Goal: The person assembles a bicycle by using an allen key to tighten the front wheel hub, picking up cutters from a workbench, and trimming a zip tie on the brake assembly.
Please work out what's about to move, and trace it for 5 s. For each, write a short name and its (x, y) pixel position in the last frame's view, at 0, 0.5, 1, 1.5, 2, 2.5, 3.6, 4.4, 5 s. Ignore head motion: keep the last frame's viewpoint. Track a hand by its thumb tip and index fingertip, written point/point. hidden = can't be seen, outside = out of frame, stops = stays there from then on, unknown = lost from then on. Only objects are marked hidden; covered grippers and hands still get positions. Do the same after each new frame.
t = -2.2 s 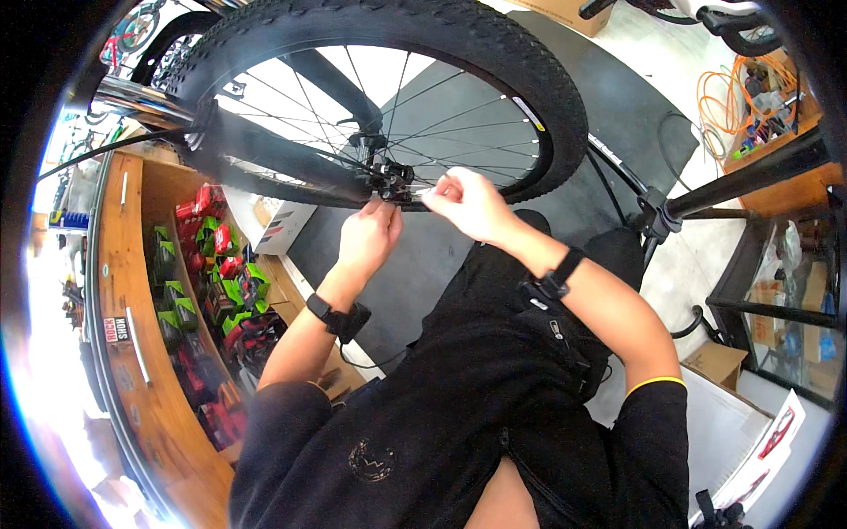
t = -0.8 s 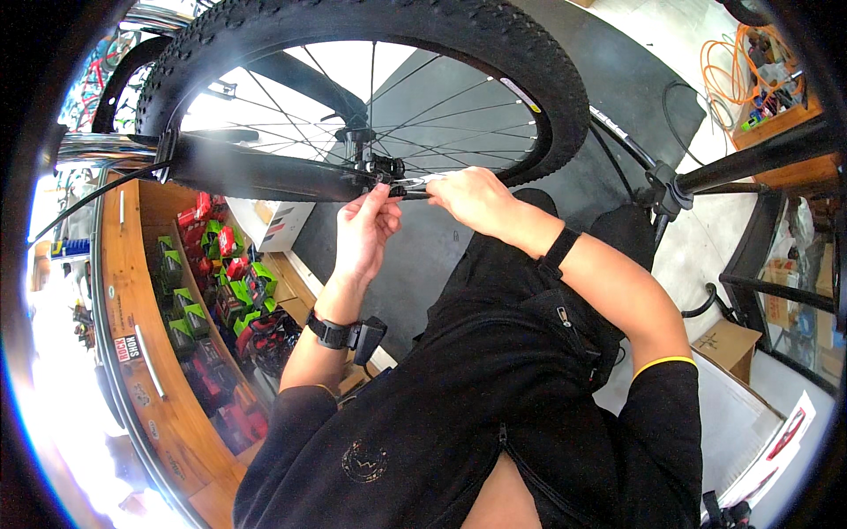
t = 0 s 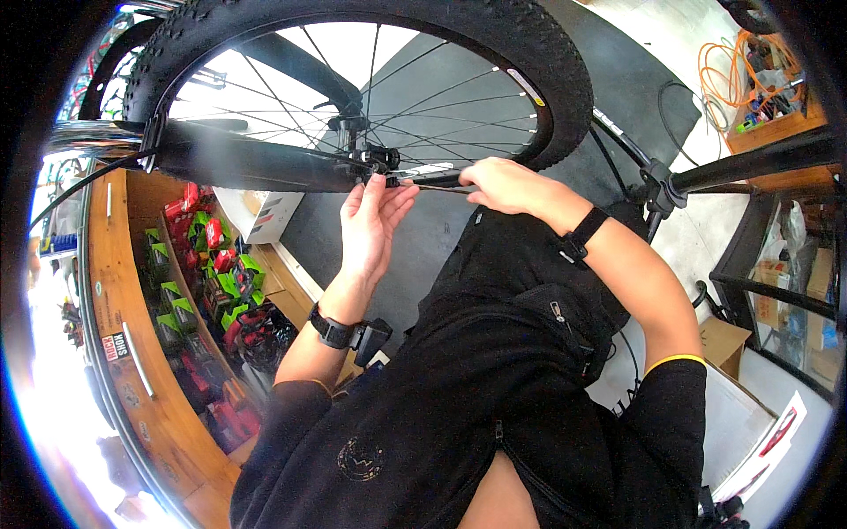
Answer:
silver allen key: (439, 189) (442, 194) (437, 189) (453, 200) (400, 192) (382, 195) (404, 178) (404, 183) (420, 180)
left hand: (375, 176)/(391, 184) (375, 175)/(392, 186) (372, 176)/(399, 184) (376, 175)/(395, 184) (375, 176)/(396, 182) (373, 176)/(398, 180) (361, 184)/(396, 189) (354, 188)/(403, 187) (357, 182)/(406, 189)
right hand: (471, 195)/(469, 184) (478, 210)/(477, 208) (468, 217)/(479, 204) (473, 201)/(474, 203) (422, 178)/(421, 172) (407, 180)/(406, 171) (397, 201)/(398, 195) (406, 209)/(401, 203) (419, 208)/(422, 202)

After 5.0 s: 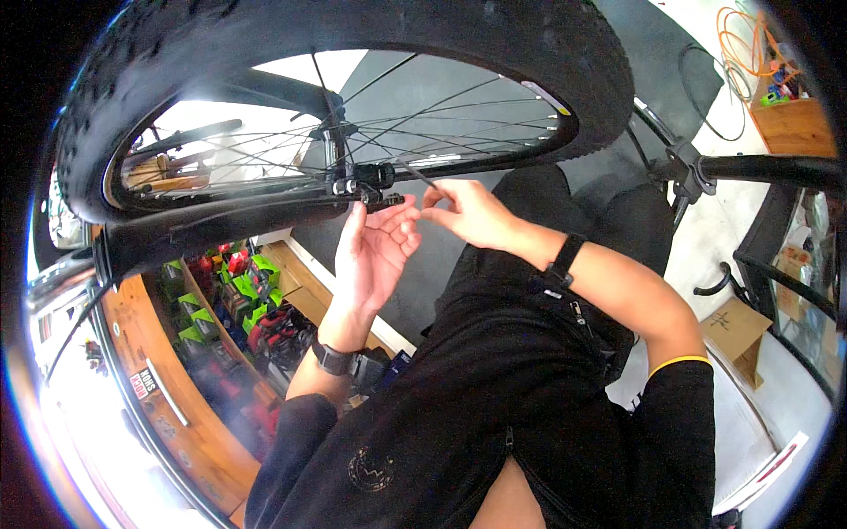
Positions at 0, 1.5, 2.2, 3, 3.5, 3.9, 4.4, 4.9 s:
silver allen key: (426, 181) (431, 202) (453, 201) (447, 197) (443, 188) (441, 193) (447, 185) (447, 177)
left hand: (354, 200)/(410, 198) (415, 215)/(423, 197) (414, 197)/(435, 195) (243, 236)/(245, 238) (184, 191)/(162, 192) (378, 259)/(376, 248) (446, 241)/(444, 211) (483, 199)/(481, 198)
right hand: (428, 214)/(430, 205) (460, 201)/(452, 197) (488, 197)/(486, 206) (486, 203)/(489, 198) (462, 196)/(480, 196) (457, 201)/(485, 200) (476, 195)/(484, 192) (494, 191)/(494, 185)

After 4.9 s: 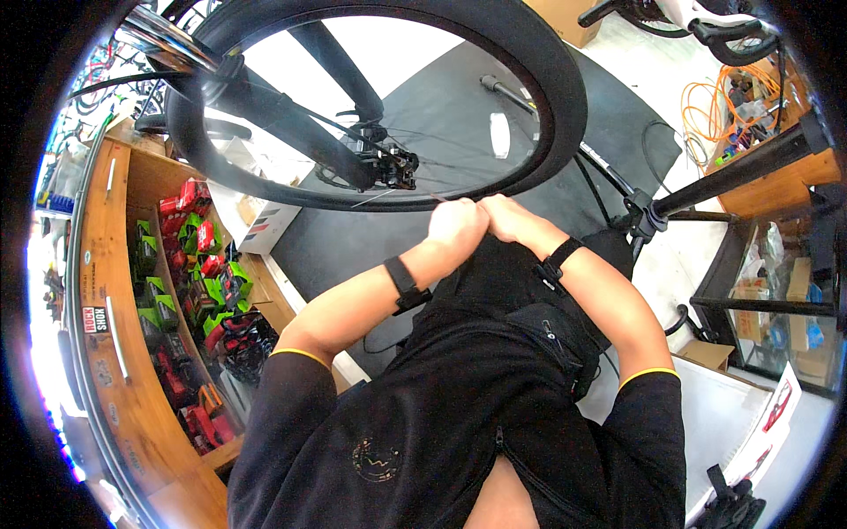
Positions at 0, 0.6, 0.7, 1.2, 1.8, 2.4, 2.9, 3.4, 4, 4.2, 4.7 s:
silver allen key: (441, 201) (425, 211) (417, 219) (403, 235) (429, 247) (473, 255) (469, 245) (408, 230) (424, 240) (415, 244) (466, 259)
left hand: (470, 220)/(467, 220) (422, 230)/(420, 229) (410, 229)/(407, 224) (259, 136)/(216, 111) (266, 97)/(285, 88) (312, 88)/(292, 93) (310, 87)/(287, 88) (299, 84)/(291, 93) (299, 83)/(290, 92) (300, 84)/(287, 91) (323, 90)/(293, 88)
right hand: (478, 219)/(477, 215) (427, 198)/(418, 200) (427, 194)/(417, 196) (425, 193)/(415, 198) (424, 191)/(418, 199) (438, 234)/(449, 217) (434, 197)/(434, 208) (422, 197)/(416, 205) (424, 191)/(419, 206) (420, 189)/(416, 204) (436, 233)/(450, 226)

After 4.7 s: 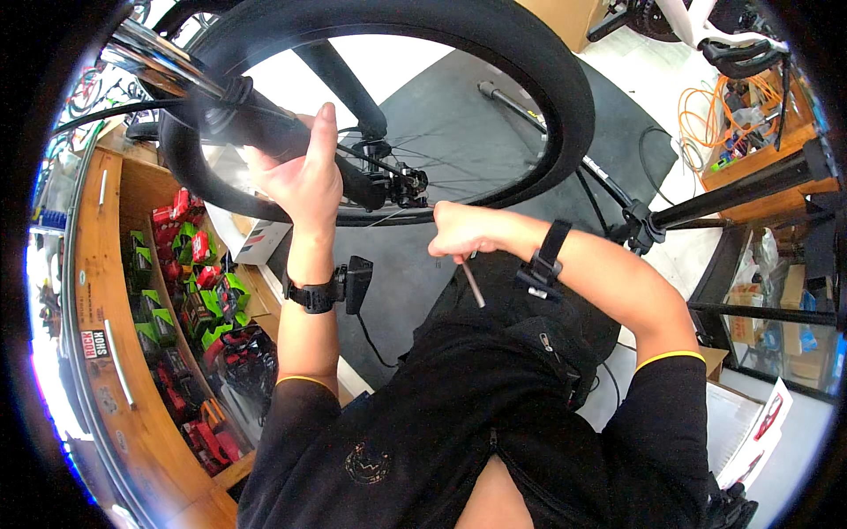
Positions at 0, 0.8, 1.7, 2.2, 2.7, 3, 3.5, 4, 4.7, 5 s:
silver allen key: (471, 279) (427, 242) (418, 255) (424, 270) (433, 268) (438, 267) (460, 259) (439, 280) (572, 306) hidden
left hand: (329, 113)/(296, 111) (322, 111)/(289, 107) (314, 105)/(298, 116) (342, 124)/(311, 119) (342, 111)/(314, 117) (343, 110)/(314, 115) (347, 116)/(311, 106) (341, 126)/(332, 141) (61, 253)/(68, 251) unknown
right hand: (442, 253)/(455, 247) (438, 207)/(431, 213) (429, 206)/(421, 219) (417, 242)/(439, 217) (416, 232)/(431, 227) (414, 235)/(435, 215) (427, 225)/(441, 232) (438, 234)/(438, 244) (566, 175)/(556, 198) unknown

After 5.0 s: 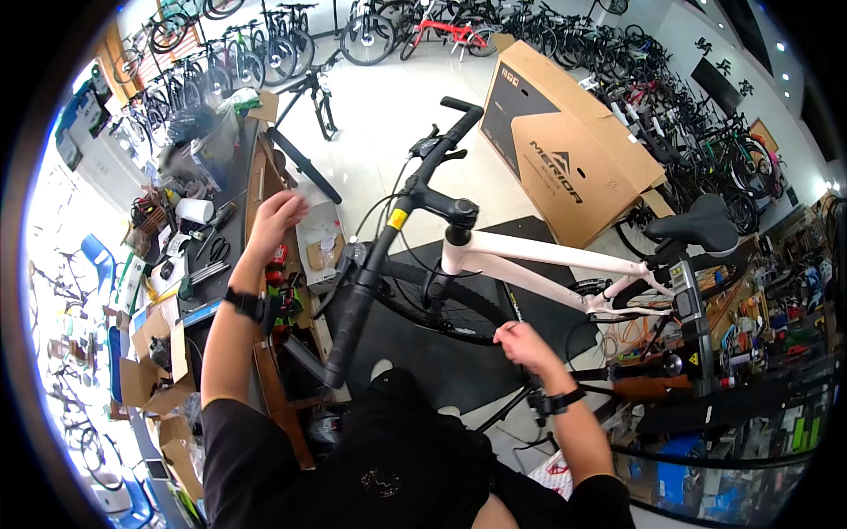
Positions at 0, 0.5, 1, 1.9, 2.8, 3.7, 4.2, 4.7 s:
silver allen key: hidden hidden hidden (472, 145) (519, 382) (493, 392) (489, 394) (486, 396)
black bicycle handlebar with brake levers: (412, 193) (428, 198) (429, 202) (413, 185) (409, 182) (411, 182) (414, 193) (424, 202)
left hand: (295, 198)/(304, 200) (420, 171)/(419, 180) (411, 173)/(415, 184) (376, 148)/(387, 152) (463, 138)/(455, 139) (463, 141)/(449, 137) (467, 137)/(456, 126) (421, 161)/(409, 164)
right hand: (498, 333)/(499, 343) (426, 159)/(438, 134) (430, 158)/(446, 144) (449, 160)/(466, 158) (497, 380)/(513, 371) (474, 393)/(488, 387) (470, 393)/(482, 387) (469, 398)/(480, 394)

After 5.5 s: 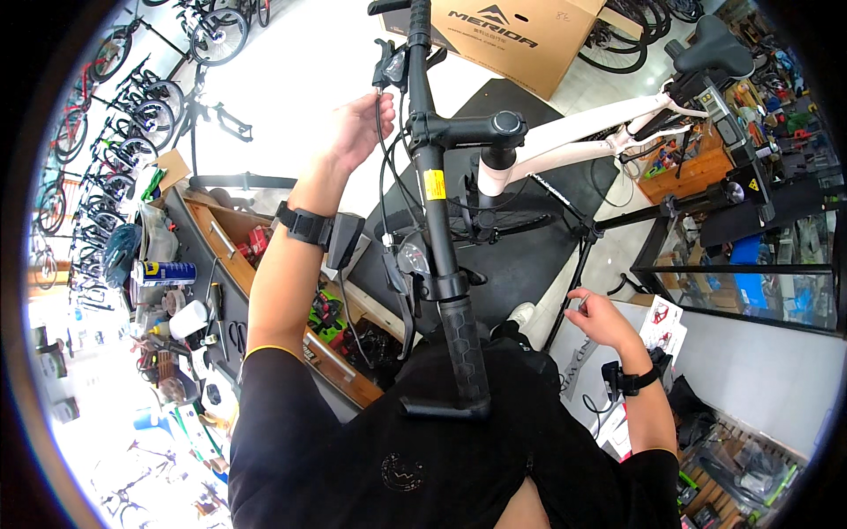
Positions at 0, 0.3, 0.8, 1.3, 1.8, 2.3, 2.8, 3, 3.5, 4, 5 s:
silver allen key: (582, 303) (582, 301) (580, 305) (580, 308) (580, 312) (574, 318) (574, 309) (582, 301) (598, 284) (613, 268) (629, 290)
black bicycle handlebar with brake levers: (426, 132) (426, 132) (426, 132) (426, 132) (426, 134) (424, 133) (421, 132) (430, 131) (430, 131) (430, 131) (407, 136)
left hand: (375, 87)/(389, 97) (376, 83)/(387, 98) (375, 86)/(391, 96) (373, 77)/(387, 100) (431, 37)/(401, 62) (428, 38)/(398, 60) (397, 34)/(392, 56) (324, 86)/(321, 92) (303, 298)/(308, 292) (369, 26)/(319, 53) (417, 32)/(389, 56)
right hand: (570, 313)/(574, 303) (569, 313)/(573, 299) (568, 316)/(572, 304) (567, 319)/(572, 306) (570, 324)/(575, 311) (564, 328)/(570, 314) (567, 320)/(568, 311) (582, 308)/(576, 302) (602, 275)/(601, 277) (613, 272)/(610, 269) (629, 293)/(628, 291)

